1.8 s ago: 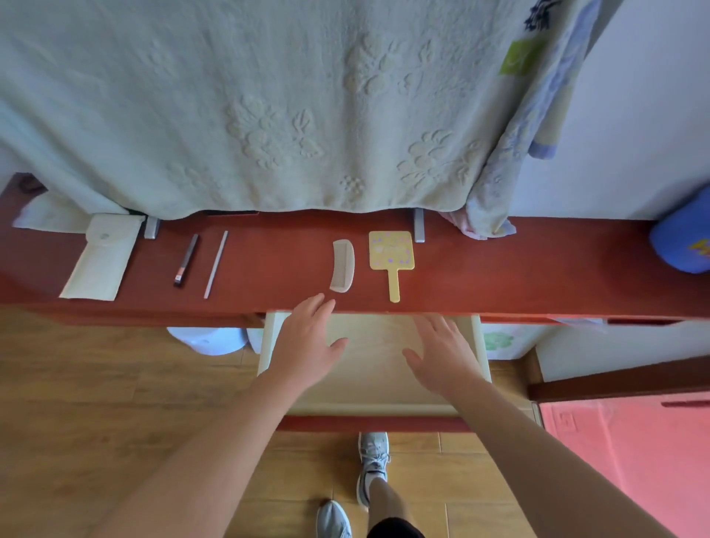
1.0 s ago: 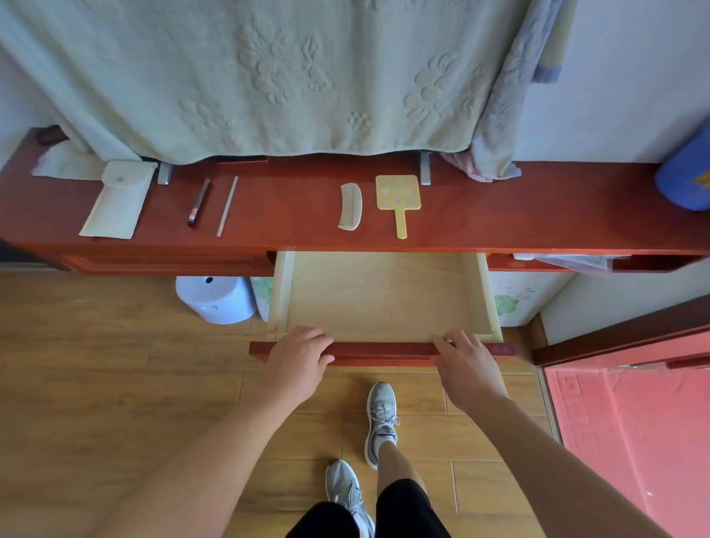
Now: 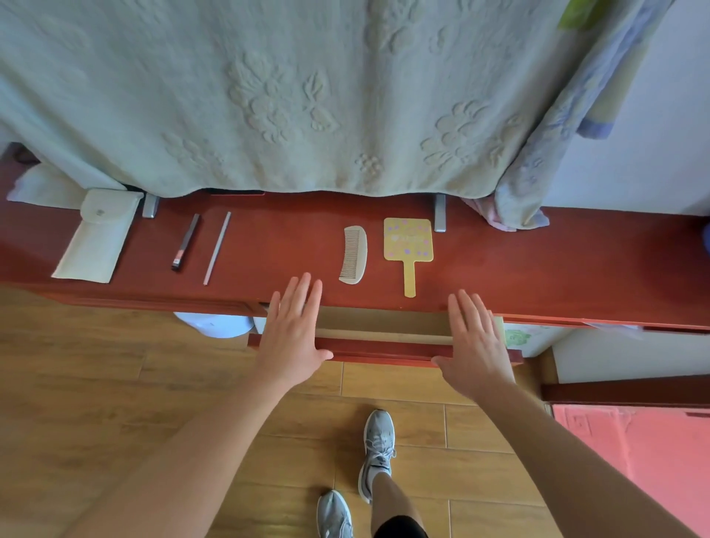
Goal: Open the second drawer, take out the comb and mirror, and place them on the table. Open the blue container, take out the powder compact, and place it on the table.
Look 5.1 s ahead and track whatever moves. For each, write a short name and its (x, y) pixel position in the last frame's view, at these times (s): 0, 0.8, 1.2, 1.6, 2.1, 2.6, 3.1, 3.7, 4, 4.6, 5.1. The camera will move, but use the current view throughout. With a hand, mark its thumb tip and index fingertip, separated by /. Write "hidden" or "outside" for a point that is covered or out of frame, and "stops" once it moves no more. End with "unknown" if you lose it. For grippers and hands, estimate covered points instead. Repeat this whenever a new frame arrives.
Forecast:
red-fronted wooden drawer: (384, 339) (385, 317) (383, 317) (390, 322) (390, 322) (390, 322) (390, 322) (390, 322) hidden hidden hidden
left hand: (334, 354)/(316, 282) (332, 309)/(315, 288) (332, 312)/(316, 289) (341, 315)/(316, 274) (320, 337)/(308, 286) (406, 413)/(381, 345) (685, 412)/(641, 325) outside outside outside outside
right hand: (432, 357)/(454, 295) (438, 312)/(450, 293) (435, 316)/(449, 294) (427, 318)/(452, 284) (452, 365)/(464, 316) (637, 467)/(622, 429) outside outside outside outside outside

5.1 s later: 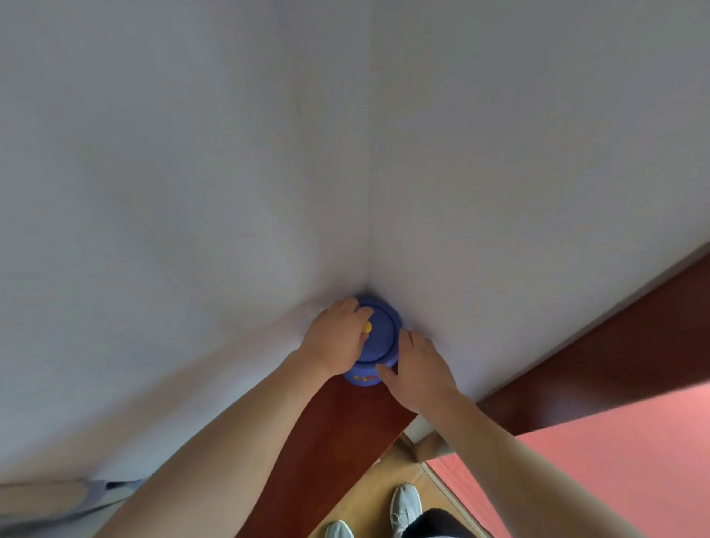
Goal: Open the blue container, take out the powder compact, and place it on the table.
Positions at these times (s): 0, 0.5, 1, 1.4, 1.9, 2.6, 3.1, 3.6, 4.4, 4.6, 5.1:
blue lid with yellow knob: (371, 332) (373, 331) (342, 345) (311, 380) (315, 391) (323, 391) stops
left hand: (364, 330)/(368, 311) (364, 324)/(362, 331) (330, 342)/(334, 338) (303, 376)/(305, 372) (309, 386)/(307, 387) (319, 387)/(317, 384) (320, 380)/(312, 365) (358, 340)/(355, 321) (363, 337)/(362, 332) (365, 337)/(365, 341) (367, 337)/(373, 338)

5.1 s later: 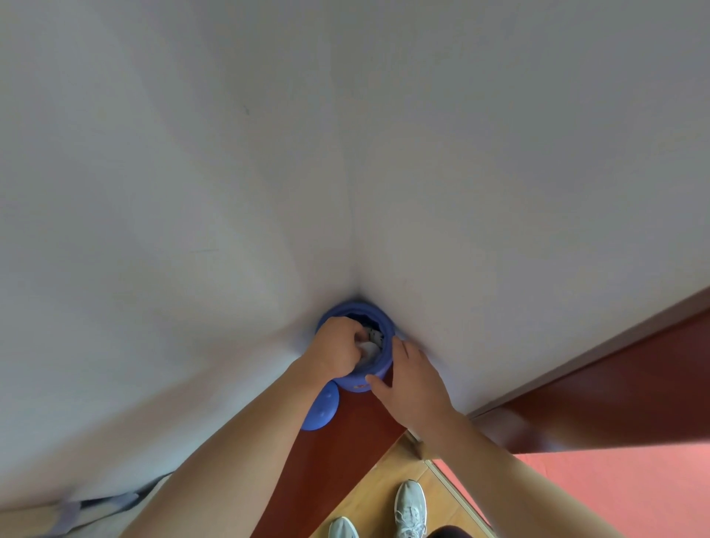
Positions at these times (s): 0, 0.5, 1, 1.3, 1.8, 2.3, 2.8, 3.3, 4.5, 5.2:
blue lid with yellow knob: (319, 405) (319, 405) (319, 405) (319, 405) (319, 405) (319, 405) (319, 405) (319, 405) (295, 392) (355, 339)
round white powder compact: (365, 351) (349, 341) (303, 370) (276, 415) (262, 440) (270, 436) (271, 440) (277, 448) stops
left hand: (357, 344)/(364, 344) (339, 329)/(347, 319) (284, 360)/(289, 350) (258, 403)/(264, 392) (245, 430)/(251, 416) (254, 422)/(258, 414) (256, 428)/(260, 419) (283, 407)/(278, 391) (290, 396)/(291, 385) (347, 339)/(348, 339)

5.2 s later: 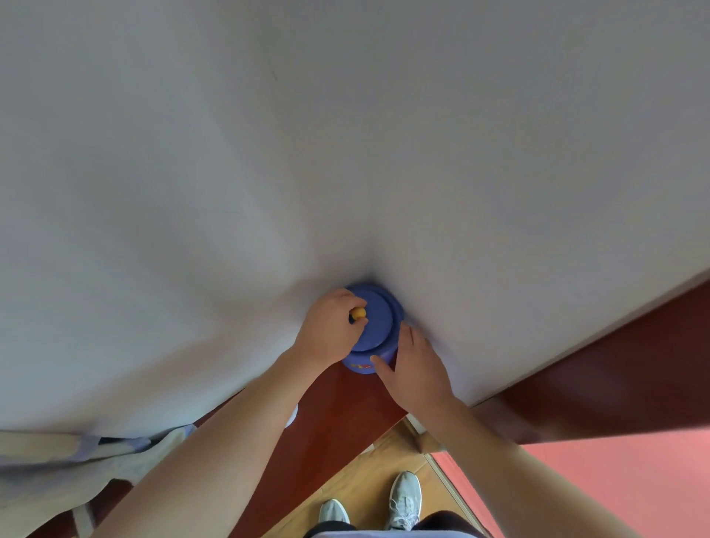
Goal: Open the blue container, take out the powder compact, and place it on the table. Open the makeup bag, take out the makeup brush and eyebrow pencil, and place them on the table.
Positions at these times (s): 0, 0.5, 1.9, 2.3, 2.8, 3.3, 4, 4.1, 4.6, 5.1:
left hand: (356, 318)/(357, 318) (362, 319)/(359, 324) (249, 416)/(240, 374) outside/(152, 501) outside unknown
right hand: (373, 355)/(399, 321) (373, 354)/(400, 320) (344, 407)/(355, 363) (305, 478)/(316, 432) outside outside unknown

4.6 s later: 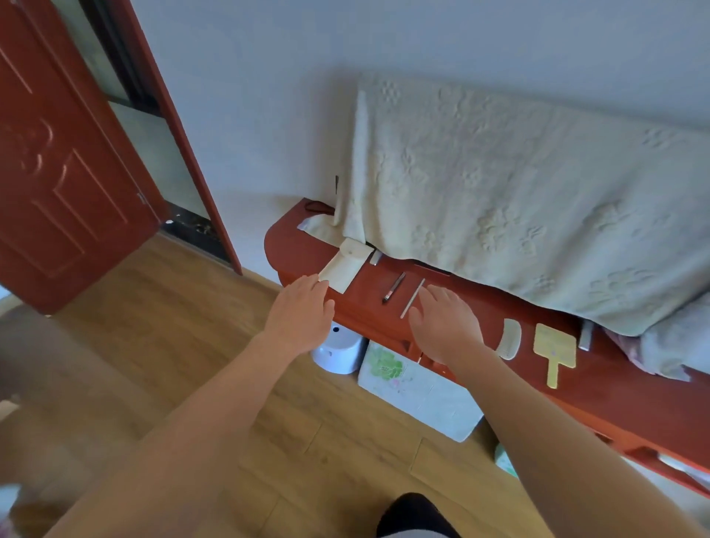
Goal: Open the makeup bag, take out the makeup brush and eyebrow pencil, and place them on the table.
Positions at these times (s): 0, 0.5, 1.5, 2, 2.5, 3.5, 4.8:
cream makeup pouch with snap flap: (345, 265) (345, 265) (345, 265) (344, 264) (345, 256) (377, 239) (376, 240)
left hand: (332, 295)/(326, 283) (338, 247)/(336, 239) (344, 252)/(341, 242) (343, 263)/(343, 258) (344, 257)/(348, 248) (376, 244)/(379, 231) (368, 252)/(374, 235)
right hand: (418, 307)/(421, 307) (402, 258)/(409, 252) (358, 253)/(365, 241) (360, 262)/(359, 251) (364, 255)/(361, 247) (402, 222)/(397, 224) (418, 202)/(425, 194)

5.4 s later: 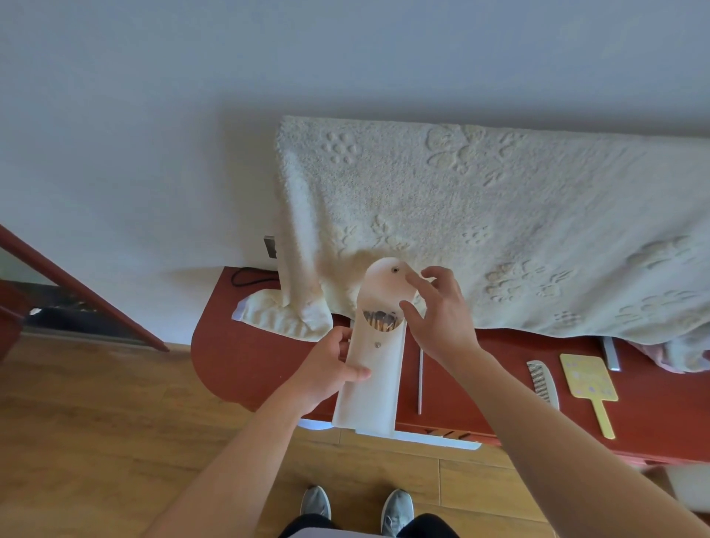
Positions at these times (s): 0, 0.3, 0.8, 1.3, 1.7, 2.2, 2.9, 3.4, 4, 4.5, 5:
cream makeup pouch with snap flap: (375, 357) (374, 355) (375, 353) (369, 352) (353, 357) (359, 358) (376, 349) (377, 348) (381, 350) (382, 351) (372, 359)
makeup brush in clear sleeve: hidden hidden (392, 317) (396, 300) (402, 293) (447, 353) (439, 382) (436, 384) (434, 394) stops
left hand: (369, 376)/(364, 342) (369, 375)/(364, 340) (370, 372)/(366, 339) (363, 373)/(360, 340) (345, 376)/(343, 342) (353, 375)/(349, 345) (372, 368)/(364, 340) (371, 366)/(363, 338) (375, 367)/(368, 339) (374, 371)/(370, 340) (364, 378)/(362, 344)
right hand: (405, 305)/(409, 276) (393, 315)/(394, 307) (393, 312)/(391, 311) (415, 273)/(413, 279) (444, 259)/(436, 263) (465, 307)/(459, 313) (447, 344)/(445, 349) (442, 345)/(441, 349) (448, 337)/(453, 327) (404, 317)/(408, 301) (376, 317)/(381, 315)

